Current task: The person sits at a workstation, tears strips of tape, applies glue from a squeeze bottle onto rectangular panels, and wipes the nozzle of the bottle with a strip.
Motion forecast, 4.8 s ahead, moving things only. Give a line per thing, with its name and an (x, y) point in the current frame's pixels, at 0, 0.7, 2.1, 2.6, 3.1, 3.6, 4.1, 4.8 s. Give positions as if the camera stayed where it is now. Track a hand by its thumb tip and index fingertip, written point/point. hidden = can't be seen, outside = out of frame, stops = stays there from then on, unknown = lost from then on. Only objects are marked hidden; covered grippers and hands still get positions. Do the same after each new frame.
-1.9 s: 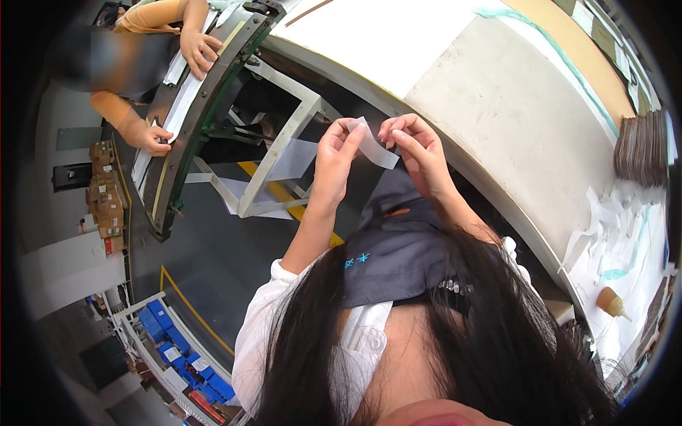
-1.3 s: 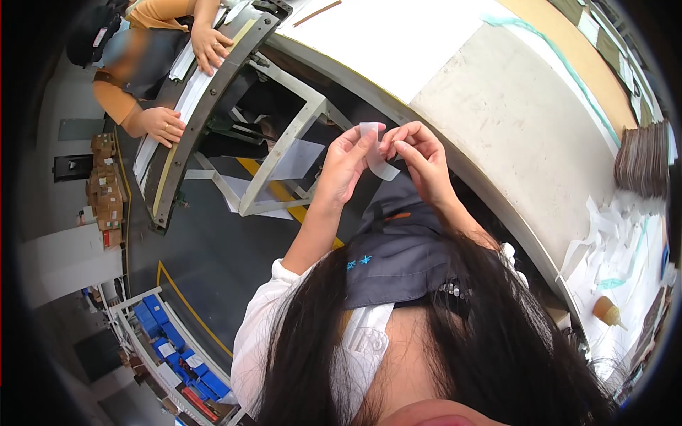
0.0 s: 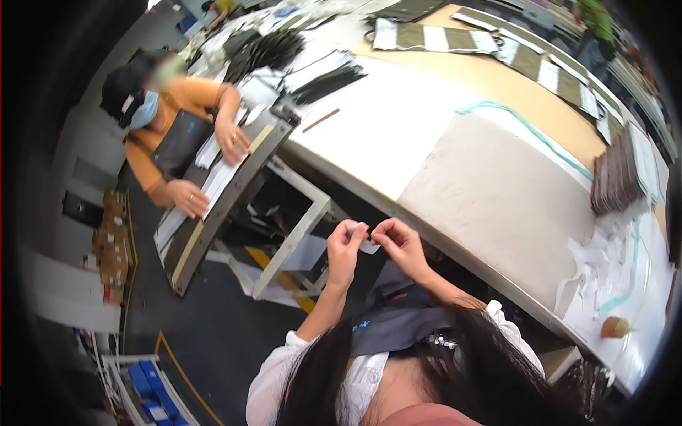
long white tape strip: (368, 244) (367, 223) (362, 234) (369, 232) (411, 230) (452, 234) (525, 252) (588, 260)
left hand: (364, 225)/(364, 231) (356, 200)/(362, 201) (358, 221)/(360, 226) (366, 225)/(368, 228) (410, 222)/(411, 227) (446, 227)/(445, 231) (494, 259)/(490, 259) (555, 226)/(556, 216)
right hand: (376, 236)/(376, 234) (396, 244)/(395, 224) (377, 211)/(375, 202) (388, 213)/(396, 188) (428, 217)/(424, 216) (479, 216)/(474, 214) (557, 234)/(553, 236) (610, 279)/(618, 275)

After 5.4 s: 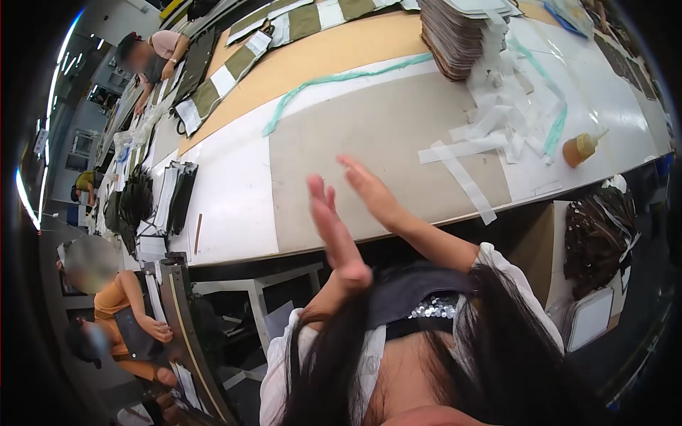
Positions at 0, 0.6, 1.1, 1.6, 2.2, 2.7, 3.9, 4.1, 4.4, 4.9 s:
stack of white panels with brown trim: (589, 319) (589, 319) (589, 319) (589, 319) (589, 319) (588, 319) (575, 310) (457, 275) (390, 197) (394, 191)
long white tape strip: (466, 182) (466, 182) (480, 134) hidden hidden hidden hidden hidden hidden hidden
left hand: (367, 276)/(319, 192) (283, 246)/(339, 183) (385, 204)/(390, 195) (395, 210)/(399, 204) (400, 214)/(404, 205) (401, 212)/(404, 204) (399, 213)/(403, 203) (361, 220)/(397, 205) (367, 202)/(369, 193) (363, 202)/(354, 184)
right hand: (354, 170)/(341, 151) (425, 171)/(434, 146) (498, 143)/(501, 144) (605, 227)/(608, 227) (611, 323)/(611, 327) (604, 312)/(608, 305) (594, 323)/(606, 302) (479, 267)/(476, 235) (395, 145)/(394, 126) (587, 168)/(573, 141)

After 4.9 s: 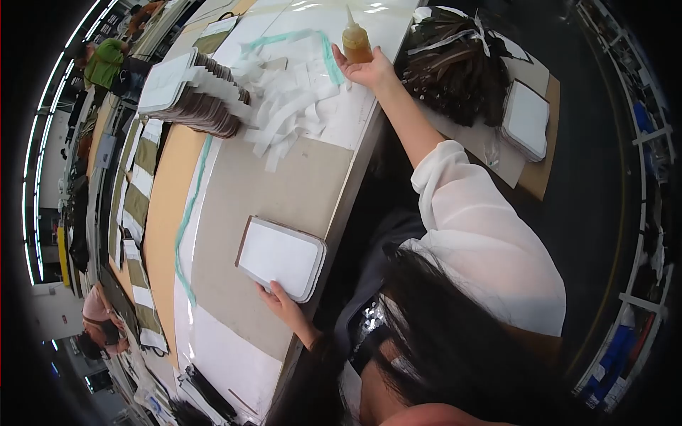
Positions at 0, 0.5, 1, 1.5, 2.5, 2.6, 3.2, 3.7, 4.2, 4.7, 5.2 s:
glue squeeze bottle: (357, 45) (349, 37) (260, 117) (226, 187) (227, 194) (228, 195) (227, 195) (229, 197) (241, 162) (254, 156) (271, 199)
white panel with brown trim: (281, 258) (281, 258) (281, 258) (281, 258) (281, 258) (281, 258) (281, 258) (281, 258) (273, 252) (233, 258) (231, 261)
left hand: (270, 283)/(258, 277) (271, 276)/(259, 273) (253, 263)/(233, 259) (238, 250)/(234, 249) (236, 248)/(236, 247) (236, 248)/(237, 247) (236, 247)/(237, 247) (236, 247)/(237, 247) (237, 247)/(237, 246) (208, 276)/(213, 274) (207, 277)/(211, 275)
right hand: (377, 47)/(344, 49) (362, 30)/(347, 32) (263, 110)/(258, 95) (219, 193)/(216, 161) (217, 192)/(216, 168) (217, 191)/(216, 169) (218, 193)/(216, 170) (221, 195)/(216, 173) (234, 136)/(225, 165) (250, 140)/(246, 141) (269, 202)/(270, 168)

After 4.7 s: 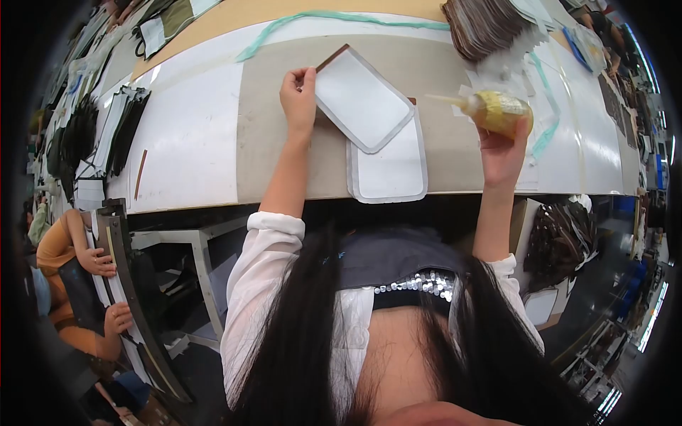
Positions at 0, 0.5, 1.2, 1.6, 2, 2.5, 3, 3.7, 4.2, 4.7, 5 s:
glue squeeze bottle: (499, 113) (463, 139) (468, 135) (481, 137) (474, 129) (482, 121) (452, 87) (446, 91) (494, 104) (472, 126) (468, 124)
white panel with brown trim: (361, 99) (359, 99) (360, 100) (357, 103) (226, 59) (169, 90) stops
white panel with brown trim: hidden hidden hidden hidden (387, 147) (387, 147) (387, 147) (387, 147) (386, 148) (361, 93) (361, 92)
left hand: (311, 70)/(311, 73) (309, 69)/(309, 72) (309, 70)/(310, 72) (332, 101)/(321, 96) (202, 58)/(199, 54) (202, 51)/(199, 46) (373, 113)/(372, 100) (373, 114)/(372, 101) (370, 102)/(368, 99) (312, 68)/(310, 73) (311, 68)/(310, 72)
right hand: (525, 118)/(507, 101) (468, 143)/(490, 131) (496, 137)/(477, 122) (504, 139)/(480, 122) (500, 135)/(478, 121) (515, 127)/(494, 109) (468, 81)/(471, 70) (459, 84)/(463, 73) (516, 99)/(487, 86) (500, 127)/(492, 114) (488, 123)/(490, 114)

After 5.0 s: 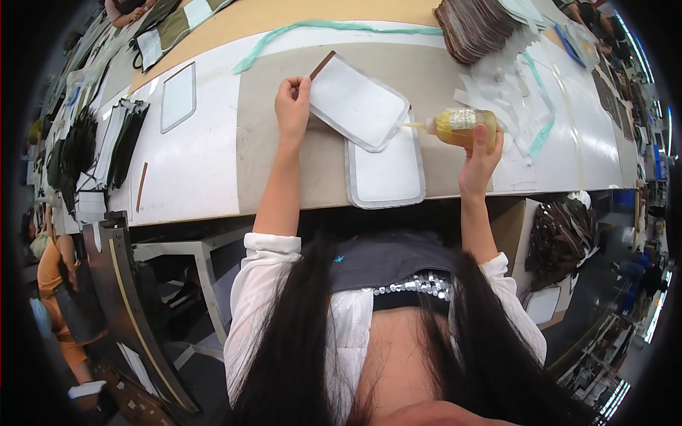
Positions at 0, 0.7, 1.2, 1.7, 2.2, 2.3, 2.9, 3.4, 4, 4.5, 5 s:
glue squeeze bottle: (464, 128) (466, 130) (480, 130) (470, 127) (457, 94) (449, 92) (443, 93) (474, 111) (469, 129) (456, 136) (461, 137)
white panel with brown trim: (357, 101) (358, 103) (339, 98) (203, 80) stops
white panel with brown trim: hidden hidden hidden (384, 155) (384, 155) (384, 155) (384, 155) (384, 155) (355, 102) stops
left hand: (307, 78)/(306, 83) (307, 78)/(307, 83) (314, 102)/(309, 96) (178, 76)/(178, 76) (352, 97)/(351, 93) (364, 110)/(362, 105) (365, 113)/(362, 107) (370, 104)/(366, 103) (308, 72)/(309, 77) stops
right hand: (483, 126)/(485, 117) (497, 123)/(472, 115) (498, 128)/(473, 116) (492, 124)/(466, 112) (483, 88)/(473, 80) (472, 86)/(467, 78) (455, 87)/(458, 76) (499, 97)/(465, 91) (500, 130)/(486, 117) (473, 134)/(478, 125) (483, 129)/(459, 120)

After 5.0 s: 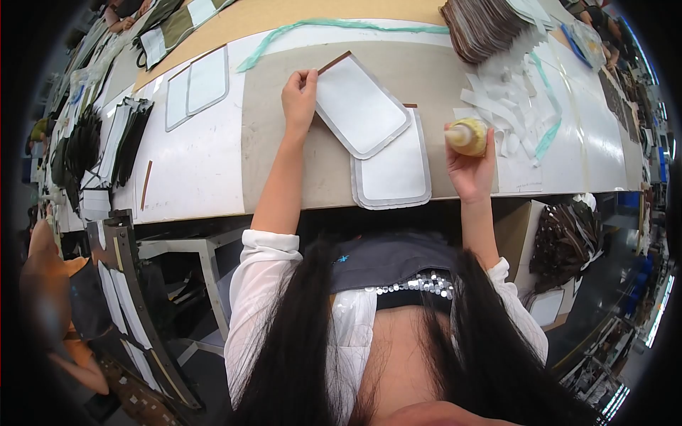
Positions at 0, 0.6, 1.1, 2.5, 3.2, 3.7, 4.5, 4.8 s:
glue squeeze bottle: (468, 137) (480, 137) (479, 135) (461, 134) (455, 134) (502, 143) (479, 137) (477, 138)
white panel with brown trim: (360, 105) (347, 98) (229, 70) (238, 67) stops
short white tape scrap: hidden hidden hidden hidden (537, 76) (553, 75) (472, 79) (476, 83)
left hand: (314, 72)/(314, 76) (321, 101)/(317, 93) (202, 65)/(199, 65) (447, 154)/(457, 115) (441, 150)/(448, 122) (489, 102)/(493, 73) (456, 76)/(453, 81) (456, 77)/(455, 81)
right hand: (490, 130)/(466, 120) (502, 134)/(475, 119) (507, 133)/(482, 120) (535, 96)/(534, 92) (549, 86)/(548, 75) (553, 104)/(558, 82) (459, 143)/(486, 111) (457, 147)/(479, 113)

